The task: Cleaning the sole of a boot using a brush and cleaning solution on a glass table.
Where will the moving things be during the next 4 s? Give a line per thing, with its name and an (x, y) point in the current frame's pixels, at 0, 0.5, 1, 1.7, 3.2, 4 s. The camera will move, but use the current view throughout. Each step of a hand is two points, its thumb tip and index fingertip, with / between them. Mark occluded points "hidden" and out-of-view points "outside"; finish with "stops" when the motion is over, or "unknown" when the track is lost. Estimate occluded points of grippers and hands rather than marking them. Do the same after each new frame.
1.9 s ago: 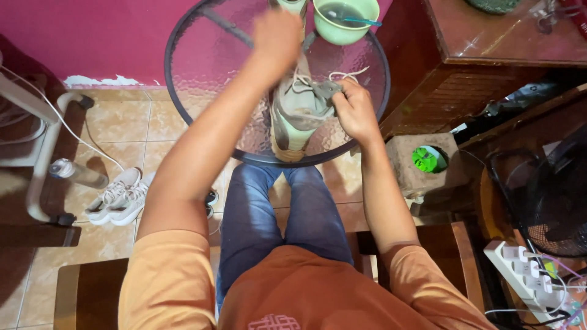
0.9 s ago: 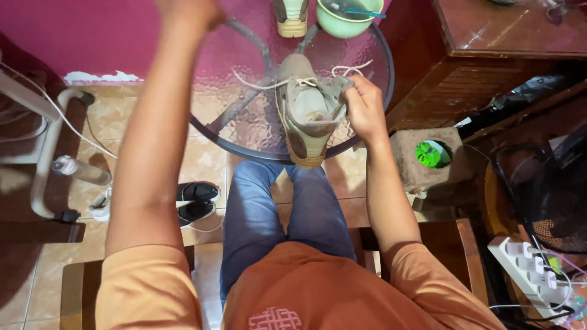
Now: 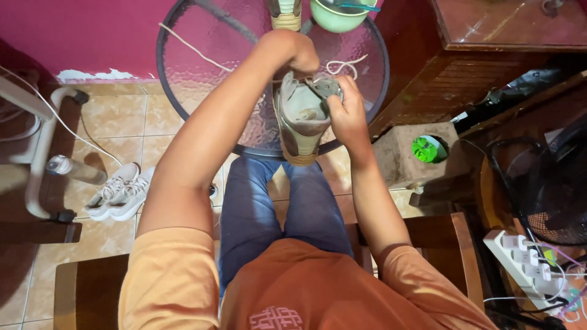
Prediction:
cream shoelace: (316, 75) (304, 78) (295, 84) (294, 86) (208, 60) (301, 66)
left hand: (305, 69)/(293, 73) (300, 75)/(297, 73) (295, 17)/(295, 18) (297, 43)/(289, 33) (306, 87)/(296, 83) (324, 54)/(324, 46)
right hand: (334, 97)/(325, 86) (346, 94)/(345, 100) (349, 98)/(354, 105) (344, 91)/(361, 105) (342, 93)/(357, 106) (338, 97)/(347, 103)

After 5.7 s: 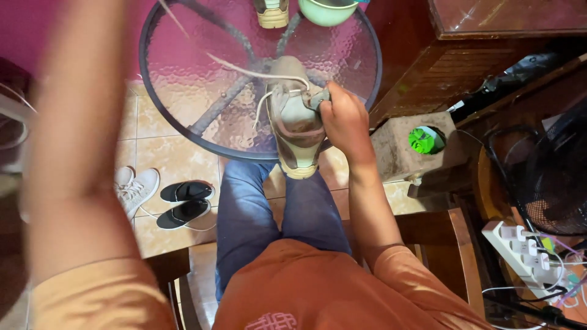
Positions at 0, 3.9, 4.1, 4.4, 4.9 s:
tan and mint boot: (295, 116) (268, 125) (268, 125) (264, 83) (241, 70)
cream shoelace: (257, 75) (415, 38) (409, 34) (355, 62) (346, 61)
blue toothbrush: hidden (346, 8) (346, 8) (346, 8) outside
right hand: (329, 105)/(326, 100) outside outside (359, 14)/(362, 27) outside

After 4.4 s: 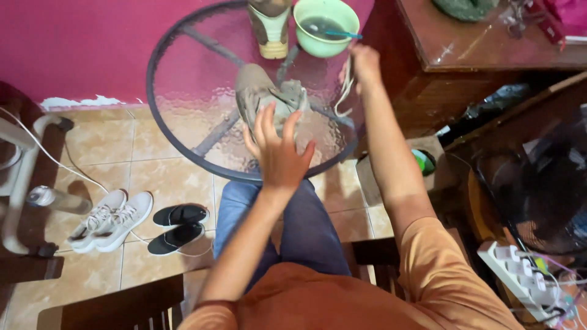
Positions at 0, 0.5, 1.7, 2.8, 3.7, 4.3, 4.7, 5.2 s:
tan and mint boot: (269, 101) (246, 91) (229, 87) (227, 76) (232, 75) (236, 79) stops
blue toothbrush: (342, 35) (339, 24) (339, 37) (299, 75) (318, 65) (321, 63) (308, 76) (312, 80)
left hand: (312, 140)/(299, 116) (262, 136)/(216, 109) (249, 129)/(206, 99) (215, 100)/(178, 80) stops
right hand: (349, 45)/(352, 56) (349, 31)/(361, 26) (388, 51)/(370, 38) (322, 108)/(317, 106) (323, 100)/(318, 113) (323, 96)/(319, 103) (318, 104)/(319, 115) (321, 107)/(323, 122)

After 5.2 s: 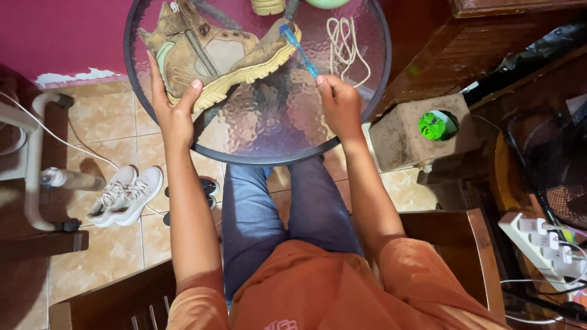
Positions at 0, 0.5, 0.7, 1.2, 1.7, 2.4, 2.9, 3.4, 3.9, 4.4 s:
blue toothbrush: (302, 53) (305, 49) (305, 54) (300, 62) (293, 68) (295, 57) (291, 57) (299, 50) (304, 50) (298, 57)
right hand: (323, 76)/(326, 94) (323, 77)/(318, 86) (322, 81)/(317, 94) (322, 86)/(319, 99) (320, 87)/(315, 98) (311, 89)/(304, 92) (310, 89)/(303, 88) (313, 82)/(306, 84) (320, 77)/(315, 83) (318, 79)/(315, 87)

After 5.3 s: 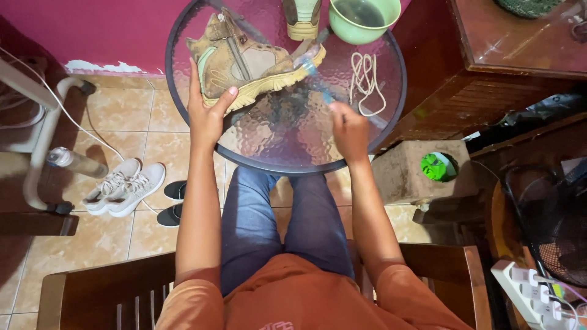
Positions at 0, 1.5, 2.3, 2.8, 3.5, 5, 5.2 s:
blue toothbrush: (319, 82) (308, 83) (294, 94) (292, 90) (274, 94) (283, 98) (287, 91)
left hand: (234, 88)/(190, 59) (255, 93)/(202, 64) (251, 89)/(203, 69) (249, 87)/(203, 67) (249, 87)/(203, 68) (229, 83)/(200, 65) (229, 83)/(200, 65)
right hand: (332, 111)/(324, 110) (316, 110)/(315, 112) (312, 111)/(313, 116) (305, 110)/(307, 112) (297, 114)/(300, 115) (304, 114)/(314, 134) (303, 113)/(308, 131)

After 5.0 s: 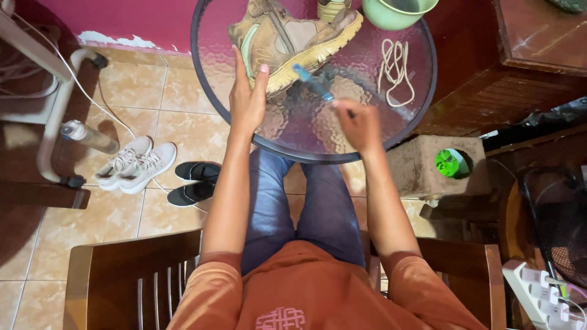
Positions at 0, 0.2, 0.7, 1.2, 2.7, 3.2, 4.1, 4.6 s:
tan and mint boot: (289, 42) (289, 43) (291, 42) (298, 44) (300, 55) (307, 58) (306, 57) (298, 53)
blue toothbrush: (315, 85) (319, 78) (302, 92) (290, 102) (317, 96) (314, 99) (296, 101) (344, 29)
left hand: (265, 66)/(233, 45) (264, 66)/(232, 45) (258, 64)/(235, 45) (259, 67)/(237, 43) (272, 81)/(256, 53) (268, 80)/(255, 48) (269, 75)/(263, 79) (263, 68)/(259, 62)
right hand: (336, 103)/(343, 124) (334, 101)/(337, 121) (328, 111)/(327, 117) (322, 116)/(319, 115) (339, 114)/(336, 116) (337, 115)/(335, 118) (320, 120)/(318, 122) (317, 78)/(347, 48)

